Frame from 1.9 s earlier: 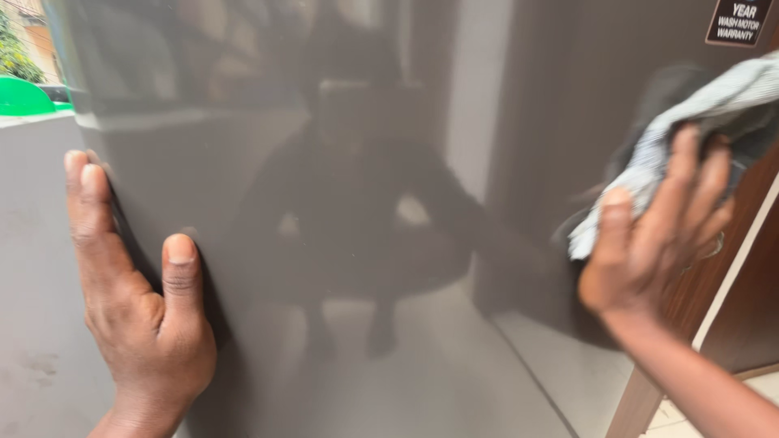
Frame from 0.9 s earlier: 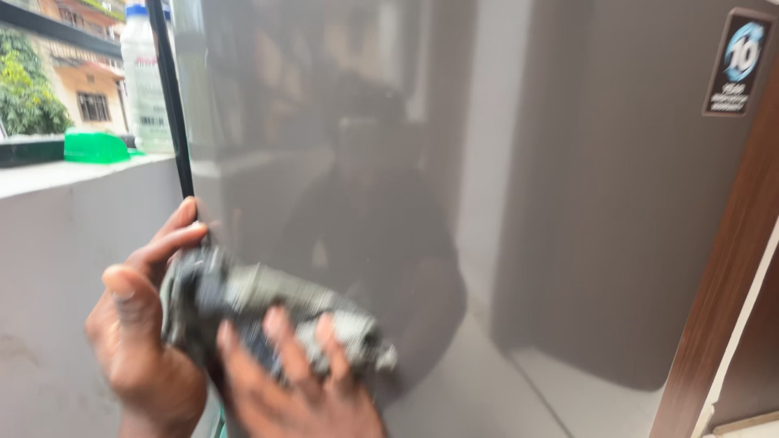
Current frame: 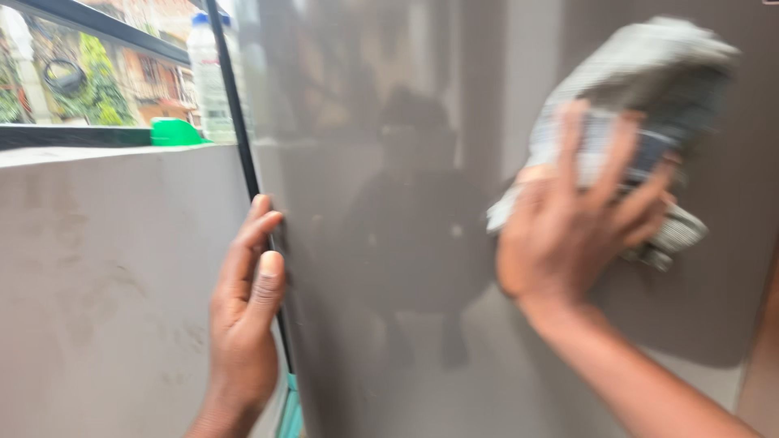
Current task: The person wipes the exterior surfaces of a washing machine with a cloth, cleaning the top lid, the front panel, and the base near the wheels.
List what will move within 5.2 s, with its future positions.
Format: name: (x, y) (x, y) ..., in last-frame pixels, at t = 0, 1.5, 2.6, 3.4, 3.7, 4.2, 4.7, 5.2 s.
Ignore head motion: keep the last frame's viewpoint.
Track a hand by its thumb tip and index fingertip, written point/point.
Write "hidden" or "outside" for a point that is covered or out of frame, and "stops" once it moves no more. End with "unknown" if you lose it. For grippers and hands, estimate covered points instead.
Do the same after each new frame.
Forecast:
grey checked cloth: (621, 128) (668, 198) (751, 278) (398, 255) (340, 416) (587, 295) (730, 387) (466, 339)
left hand: (276, 255)/(279, 214) (253, 259)/(270, 264) (337, 294)/(278, 252) (266, 260)/(257, 260) (318, 289)/(282, 256) (361, 373)/(308, 314) (361, 395)/(305, 333) (292, 407)/(310, 345)
right hand: (539, 179)/(575, 112) (561, 234)/(626, 187) (661, 305)/(720, 267) (375, 358)/(363, 306) outside (538, 381)/(540, 319) (667, 363)/(722, 361) (438, 431)/(428, 377)

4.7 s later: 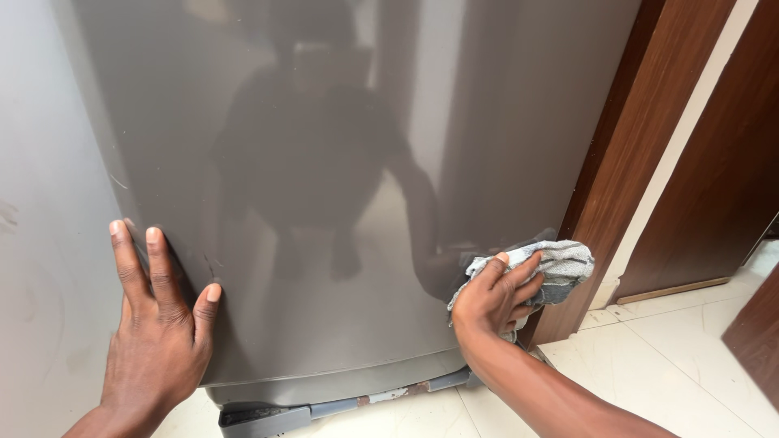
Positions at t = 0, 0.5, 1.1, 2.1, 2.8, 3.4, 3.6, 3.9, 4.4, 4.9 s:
grey checked cloth: (542, 270) (332, 232) (278, 351) (522, 329) (405, 382) (216, 404) (221, 406) (299, 407) (359, 402) (152, 148)
left hand: (219, 284)/(147, 221) (138, 299)/(156, 234) (196, 306)/(150, 250) (204, 306)/(156, 249) (206, 314)/(153, 277) (203, 320)/(158, 283) (198, 329)/(161, 291) (194, 360)/(165, 311) (129, 248)/(110, 210) (21, 195)/(78, 202)
right hand: (502, 254)/(542, 252) (301, 315)/(289, 264) (309, 393)/(264, 387) (494, 317)/(521, 317) (370, 368)/(411, 370) outside (291, 429)/(256, 421) (381, 416)/(337, 413) (412, 421)/(370, 427) (193, 267)/(142, 208)

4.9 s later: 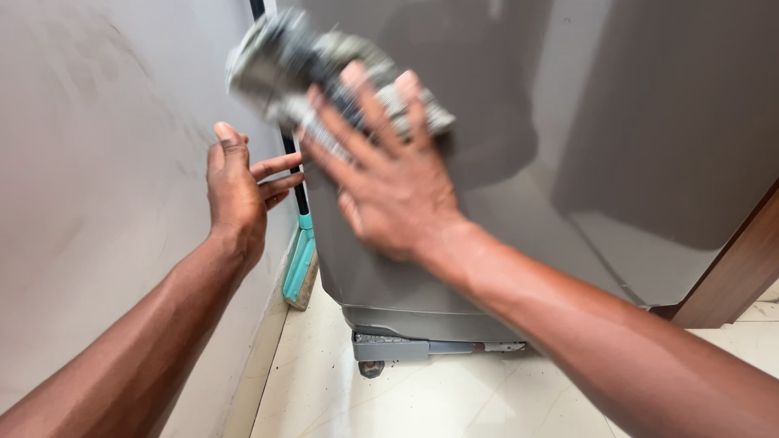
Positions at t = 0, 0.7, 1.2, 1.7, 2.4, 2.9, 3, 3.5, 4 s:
grey checked cloth: (323, 83) (466, 188) (590, 135) (622, 161) (691, 295) (737, 204) (728, 153) (331, 203) outside
left hand: (223, 125)/(252, 137) (356, 177)/(287, 130) (349, 176)/(282, 134) (349, 180)/(284, 140) (348, 181)/(286, 139) (352, 183)/(287, 141) (354, 186)/(288, 144) (236, 126)/(254, 126) (325, 88)/(265, 39)
right hand: (348, 199)/(312, 140) (477, 249)/(451, 218) (554, 228)/(559, 184) (607, 237)/(600, 191) (680, 293)/(682, 301) (695, 185)/(739, 181) (649, 150)/(712, 129) (328, 273)/(315, 242) (497, 120)/(506, 52)

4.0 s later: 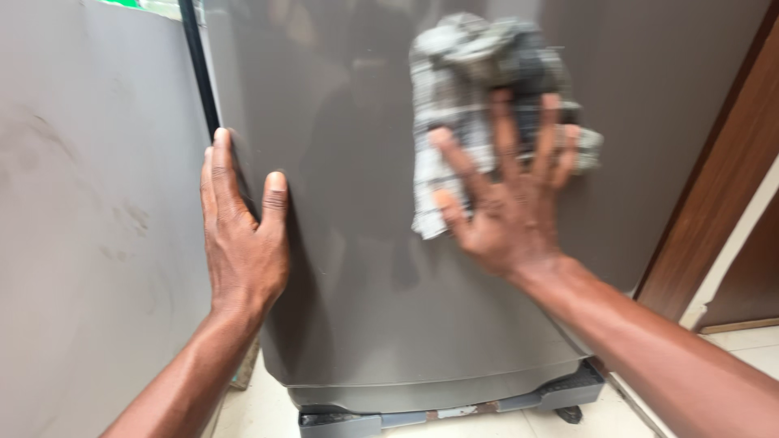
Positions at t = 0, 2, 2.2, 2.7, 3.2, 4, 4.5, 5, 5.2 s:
grey checked cloth: (493, 103) outside outside outside outside outside outside outside outside
left hand: (276, 174)/(217, 129) (258, 114)/(209, 75) (256, 120)/(203, 74) (253, 17)/outside (257, 18)/outside outside outside outside outside
right hand: (438, 198)/(441, 143) (558, 41)/outside (410, 84)/(387, 29) (443, 111)/(438, 41) unknown

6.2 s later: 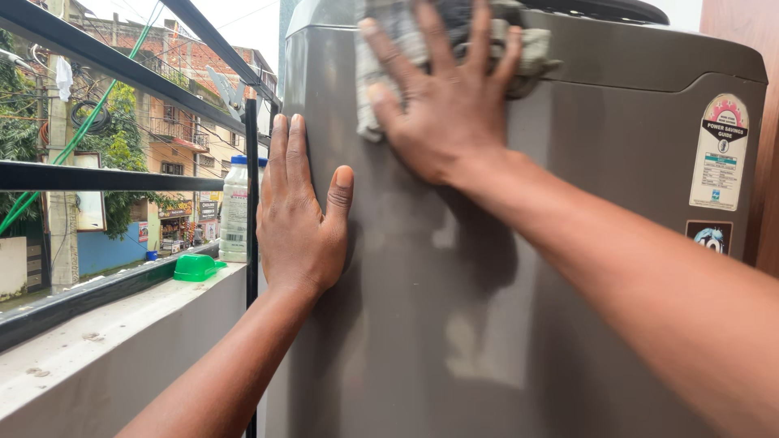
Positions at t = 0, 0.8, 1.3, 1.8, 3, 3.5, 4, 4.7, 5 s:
grey checked cloth: (444, 43) (626, 52) (732, 47) (414, 46) (671, 98) (685, 92) (332, 104) (362, 229) (541, 130)
left hand: (344, 171)/(290, 119) (339, 98)/(304, 43) (356, 40)/outside (362, 24)/(320, 7) (322, 64)/(314, 75) (342, 118)/(298, 61) (301, 98)/(255, 86) (321, 169)/(298, 138) (362, 202)/(307, 139)
right hand: (380, 100)/(373, 39) (576, 57)/(598, 7) (700, 53)/(712, 28) (396, 39)/(422, 33) (686, 134)/(682, 126) (649, 129)/(663, 97) (322, 116)/(331, 84) (330, 321)/(302, 270) (487, 222)/(486, 154)

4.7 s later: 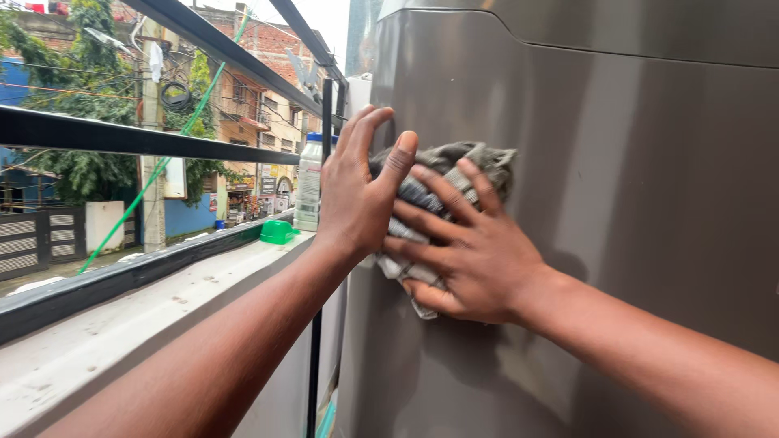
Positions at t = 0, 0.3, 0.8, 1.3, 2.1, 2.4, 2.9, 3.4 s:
grey checked cloth: (441, 201) (636, 108) outside (667, 204) (628, 135) outside outside (629, 257)
left hand: (410, 142)/(386, 113) (445, 174)/(396, 115) (437, 181)/(385, 126) (426, 231)/(379, 163) (407, 220)/(375, 167) (403, 219)/(377, 166) (401, 215)/(375, 170) (381, 284)/(366, 237)
right hand: (407, 283)/(384, 235) (566, 200)/(570, 133) outside (600, 250)/(637, 188) (547, 206)/(557, 137) (687, 215)/(745, 148) (756, 289)/outside (532, 282)/(560, 231)

